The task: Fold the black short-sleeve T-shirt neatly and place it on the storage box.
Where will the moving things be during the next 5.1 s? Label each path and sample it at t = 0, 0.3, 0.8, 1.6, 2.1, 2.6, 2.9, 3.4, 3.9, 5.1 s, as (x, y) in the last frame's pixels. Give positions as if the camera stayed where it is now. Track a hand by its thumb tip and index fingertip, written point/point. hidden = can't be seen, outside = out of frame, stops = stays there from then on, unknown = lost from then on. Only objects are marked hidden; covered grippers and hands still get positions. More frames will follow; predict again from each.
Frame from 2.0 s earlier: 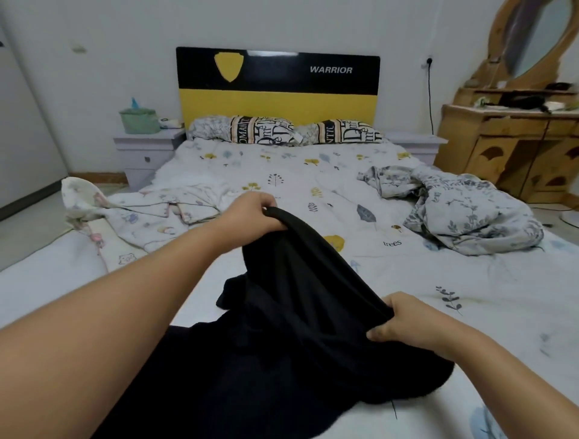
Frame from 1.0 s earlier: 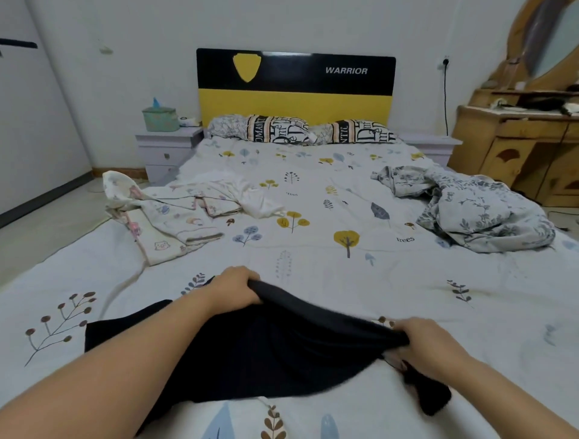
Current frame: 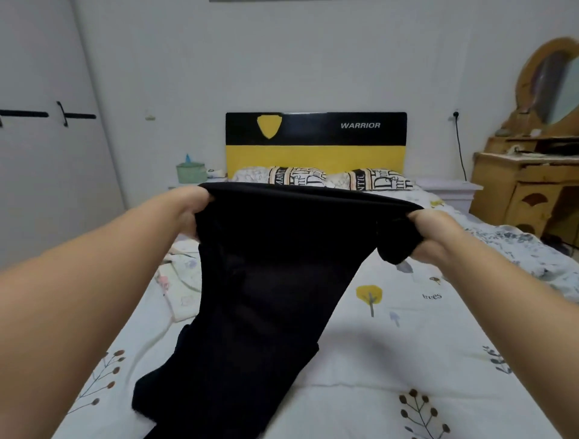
black short-sleeve T-shirt: (262, 294) (301, 197) (312, 320) (311, 363) (317, 388) (319, 422) (313, 389) (330, 330) (328, 332) (293, 346)
left hand: (213, 209)/(226, 215) (218, 140)/(238, 123) (227, 346)/(249, 337) (227, 372)/(220, 378) outside unknown
right hand: (404, 227)/(390, 218) (416, 142)/(408, 126) (425, 367)/(404, 369) (399, 393)/(409, 395) outside outside (403, 356)/(412, 368) (366, 295)/(378, 306) (381, 284)/(381, 283) (298, 306)/(306, 290)

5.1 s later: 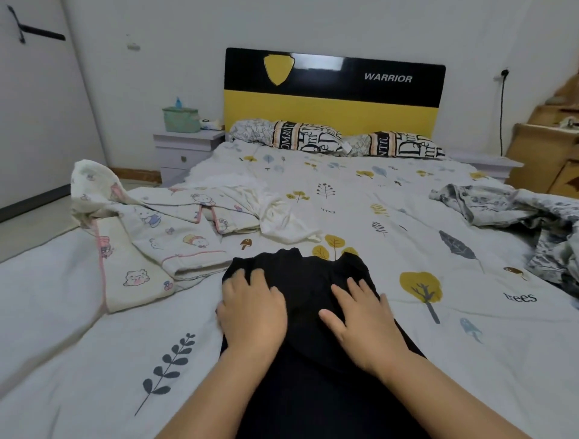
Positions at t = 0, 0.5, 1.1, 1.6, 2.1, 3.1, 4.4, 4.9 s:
black short-sleeve T-shirt: (308, 371) (289, 374) (308, 389) (307, 383) outside outside outside outside
left hand: (268, 282)/(255, 262) (241, 267)/(240, 275) (328, 267)/(331, 276) (294, 308)/(284, 275) (287, 415)/(278, 347) unknown
right hand: (320, 304)/(330, 276) (306, 334)/(302, 308) (354, 308)/(338, 291) (305, 323)/(313, 306) (385, 409)/(380, 348) unknown

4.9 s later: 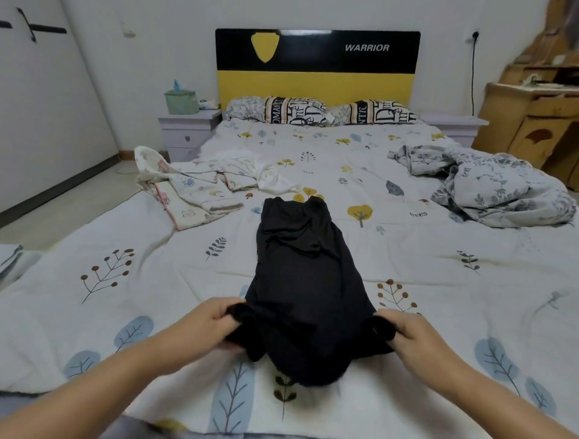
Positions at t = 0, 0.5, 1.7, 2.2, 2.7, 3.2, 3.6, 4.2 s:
black short-sleeve T-shirt: (305, 290) (302, 247) (305, 242) (301, 233) (302, 227) (296, 234) stops
left hand: (248, 313)/(263, 325) (262, 192)/(272, 194) (280, 207)/(282, 194) (268, 244)/(288, 231) (273, 211)/(271, 223) (293, 223)/(287, 205) (262, 217)/(240, 211) (276, 234)/(271, 214)
right hand: (377, 326)/(371, 344) (344, 193)/(337, 206) (320, 202)/(316, 193) (344, 245)/(324, 237) (337, 230)/(336, 231) (306, 221)/(315, 207) (332, 218)/(354, 212) (317, 232)/(324, 224)

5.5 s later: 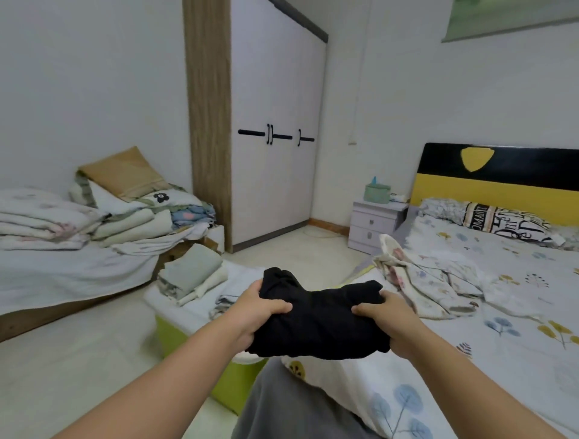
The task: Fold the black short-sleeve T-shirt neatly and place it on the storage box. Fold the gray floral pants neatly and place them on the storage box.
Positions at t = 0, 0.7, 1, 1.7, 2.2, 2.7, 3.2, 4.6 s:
black short-sleeve T-shirt: (318, 321) (256, 275) (249, 261) (248, 290) (251, 283) stops
left hand: (292, 305)/(279, 282) (237, 267)/(222, 256) (239, 260)/(217, 251) (245, 290)/(238, 282) (249, 277)/(251, 284) (313, 307)/(308, 314) (473, 386)/(468, 395) outside
right hand: (352, 310)/(357, 301) (272, 254)/(276, 244) (260, 251)/(266, 239) (249, 280)/(253, 273) (266, 275)/(264, 279) (333, 321)/(326, 324) outside outside

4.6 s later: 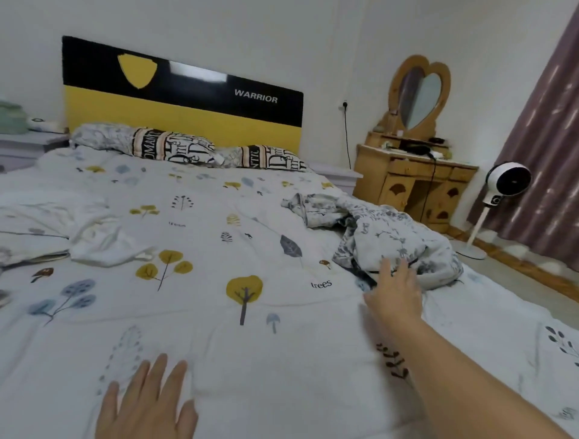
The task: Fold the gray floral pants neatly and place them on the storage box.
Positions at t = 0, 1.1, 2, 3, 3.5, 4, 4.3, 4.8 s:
gray floral pants: (389, 240) (332, 322) (136, 410) outside (23, 418) hidden outside outside
left hand: (190, 409)/(180, 393) (249, 372)/(237, 425) unknown
right hand: (369, 288)/(387, 255) (235, 423)/(230, 411) outside outside unknown

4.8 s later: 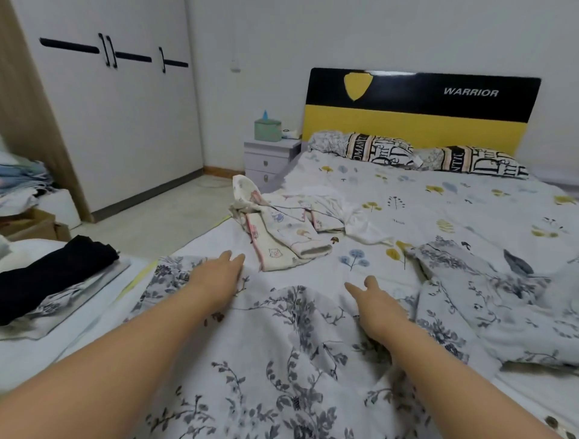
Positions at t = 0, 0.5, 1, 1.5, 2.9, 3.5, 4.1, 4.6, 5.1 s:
gray floral pants: (362, 339) (311, 316) (312, 322) (361, 303) (445, 317) (413, 322) (386, 332) (331, 316) (297, 314)
left hand: (224, 274)/(239, 254) (152, 237)/(153, 237) (253, 300)/(248, 271) (314, 305)/(313, 287) (458, 341)/(435, 322) (442, 323)/(437, 322) (425, 300)/(374, 331) (273, 265)/(297, 237) (259, 337)/(252, 314)
right hand: (371, 304)/(349, 281) (427, 239)/(424, 241) (319, 303)/(332, 283) (363, 311)/(353, 307) (568, 302)/outside outside/(576, 360) (433, 370)/(423, 335) (409, 343)/(396, 317) (426, 326)/(401, 274)

